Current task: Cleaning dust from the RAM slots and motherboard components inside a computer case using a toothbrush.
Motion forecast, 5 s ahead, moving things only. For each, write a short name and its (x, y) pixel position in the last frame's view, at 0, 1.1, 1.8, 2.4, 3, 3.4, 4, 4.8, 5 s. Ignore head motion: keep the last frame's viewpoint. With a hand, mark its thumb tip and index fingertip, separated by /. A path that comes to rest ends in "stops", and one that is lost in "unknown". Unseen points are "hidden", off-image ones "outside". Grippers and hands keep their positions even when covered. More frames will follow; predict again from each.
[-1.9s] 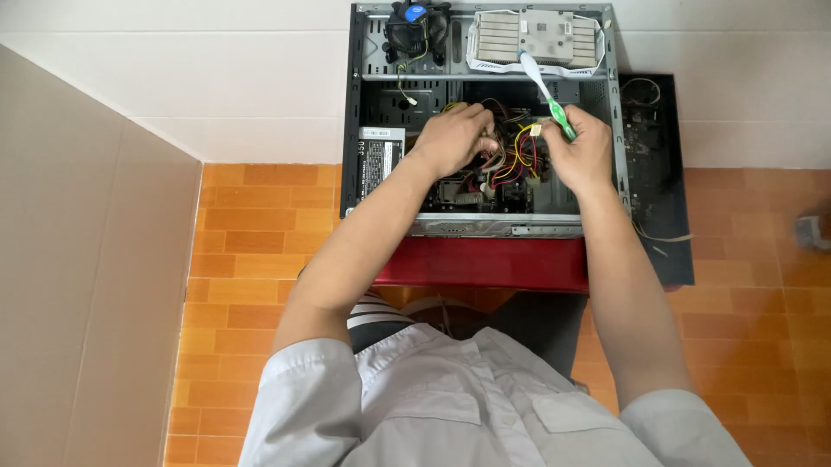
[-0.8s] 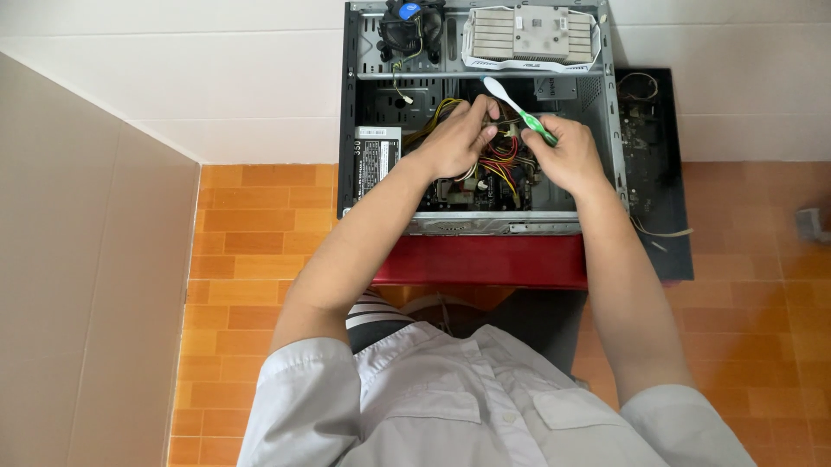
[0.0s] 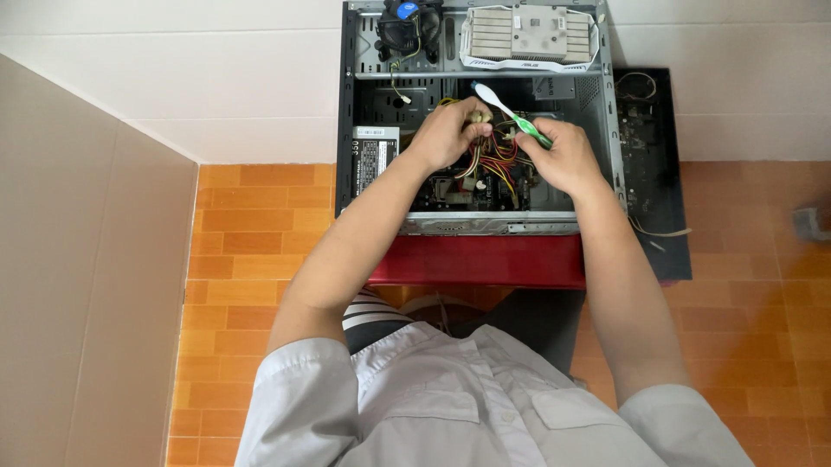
left hand: (491, 127)/(488, 122) (488, 108)/(485, 95) (492, 110)/(478, 77) (494, 112)/(478, 74) stops
right hand: (518, 136)/(535, 154) (526, 118)/(529, 148) stops

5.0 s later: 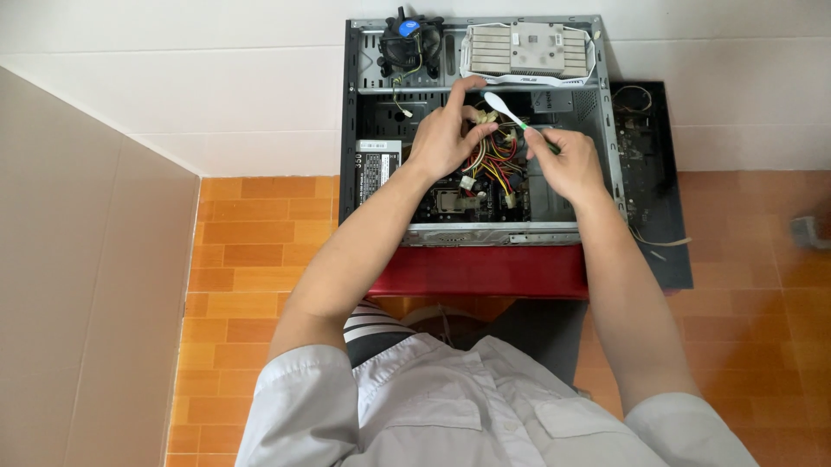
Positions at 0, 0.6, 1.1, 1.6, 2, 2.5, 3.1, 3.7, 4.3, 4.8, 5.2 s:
green and white toothbrush: (522, 125) (519, 127) (520, 126) (519, 127) (524, 123) (518, 128) (521, 125) (522, 141) (520, 135) (512, 140) (510, 140)
bundle of colored power cables with connectors: (491, 152) (493, 152) (493, 152) (491, 154) (491, 151) (491, 152) (491, 152) (491, 156) (490, 162) (487, 169) (488, 170)
left hand: (497, 127)/(481, 85) (495, 128)/(484, 86) (494, 128)/(483, 86) (494, 128)/(483, 86) (494, 127)/(483, 86) (495, 127)/(484, 86) (494, 128)/(483, 85) (493, 132)/(484, 92) (503, 151)/(488, 130) (506, 169)/(497, 146) (507, 173)/(500, 152)
right hand: (527, 130)/(530, 162) (525, 136)/(526, 162) (526, 132)/(526, 162) (525, 134)/(526, 161) (530, 130)/(528, 158) (524, 135)/(525, 161) (527, 132)/(526, 161) (510, 156)/(548, 175) (507, 153)/(515, 157) (504, 147)/(520, 174) (503, 151)/(517, 171)

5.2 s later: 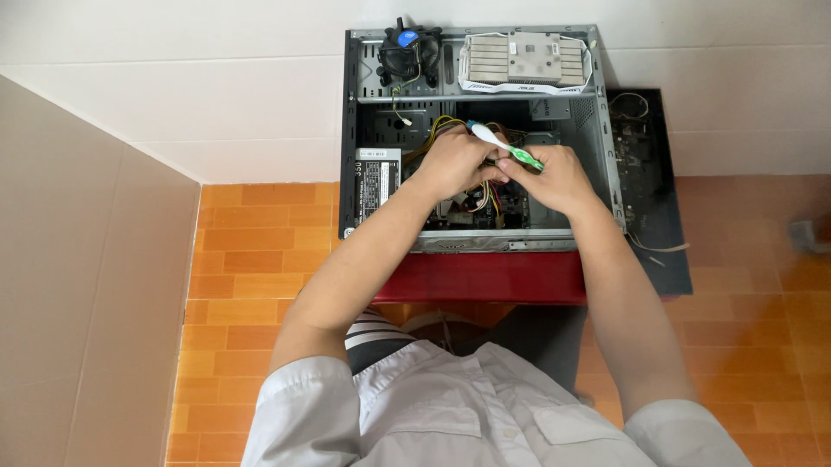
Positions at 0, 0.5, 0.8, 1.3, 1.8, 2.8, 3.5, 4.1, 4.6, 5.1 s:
green and white toothbrush: (508, 148) (518, 136) (531, 128) (550, 127) (555, 137) (570, 146) (563, 142) (565, 142) (534, 128) (522, 132)
bundle of colored power cables with connectors: (487, 178) (493, 170) (495, 169) (498, 150) (496, 154) (509, 160) (505, 158) (505, 160) (495, 156) (496, 150)
left hand: (506, 181)/(498, 160) (505, 163)/(497, 142) (492, 150)/(488, 144) (472, 190)/(497, 177) (481, 214)/(484, 204) (476, 197)/(513, 181) (498, 145)/(484, 150) (497, 140)/(494, 140) (484, 126)/(482, 132) (481, 128)/(487, 123)
right hand: (501, 158)/(515, 179) (515, 155)/(526, 168) (521, 152)/(525, 163) (534, 141)/(534, 149) (536, 140)/(540, 148) (546, 132)/(555, 119) (544, 135)/(551, 152) (548, 131)/(549, 144) (541, 136)/(529, 156) (530, 141)/(527, 170)

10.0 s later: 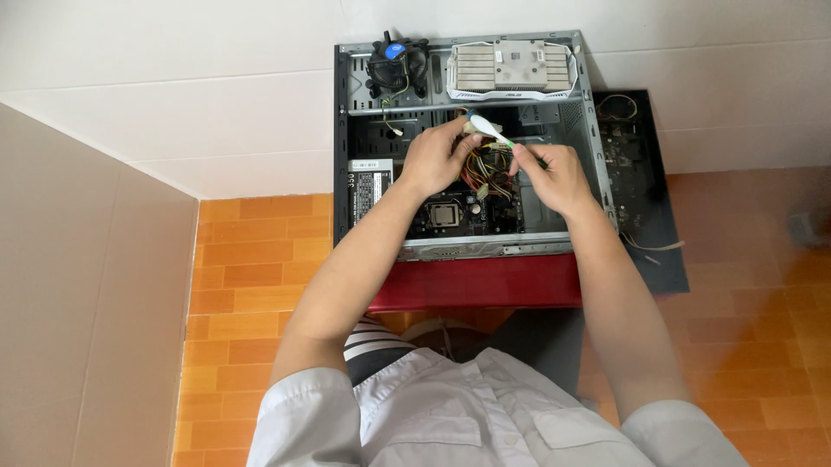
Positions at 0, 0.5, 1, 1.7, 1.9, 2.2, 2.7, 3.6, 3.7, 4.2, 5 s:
left hand: (477, 135)/(472, 144) (478, 137)/(471, 142) (478, 135)/(470, 143) (479, 135)/(472, 133) (475, 135)/(477, 125) (488, 155)/(475, 120) (492, 147)/(470, 122) (484, 135)/(477, 119) (481, 136)/(484, 127) (463, 128)/(462, 165) (473, 126)/(461, 166)

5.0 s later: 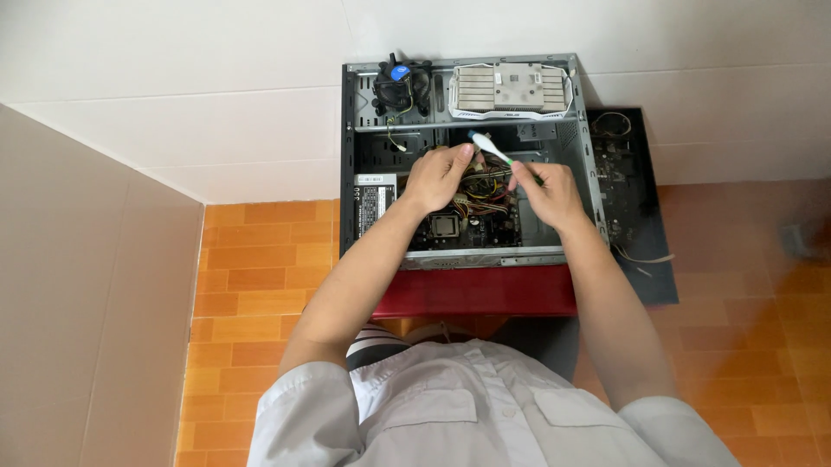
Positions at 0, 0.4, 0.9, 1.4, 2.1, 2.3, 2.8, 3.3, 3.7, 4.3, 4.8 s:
left hand: (472, 145)/(460, 181) (472, 145)/(462, 177) (474, 147)/(475, 168) (471, 150)/(471, 161) (468, 149)/(474, 146) (468, 149)/(474, 145) (473, 152)/(474, 145) (475, 153)/(476, 144) (473, 151)/(475, 145) (484, 156)/(471, 136) (485, 162)/(470, 132)

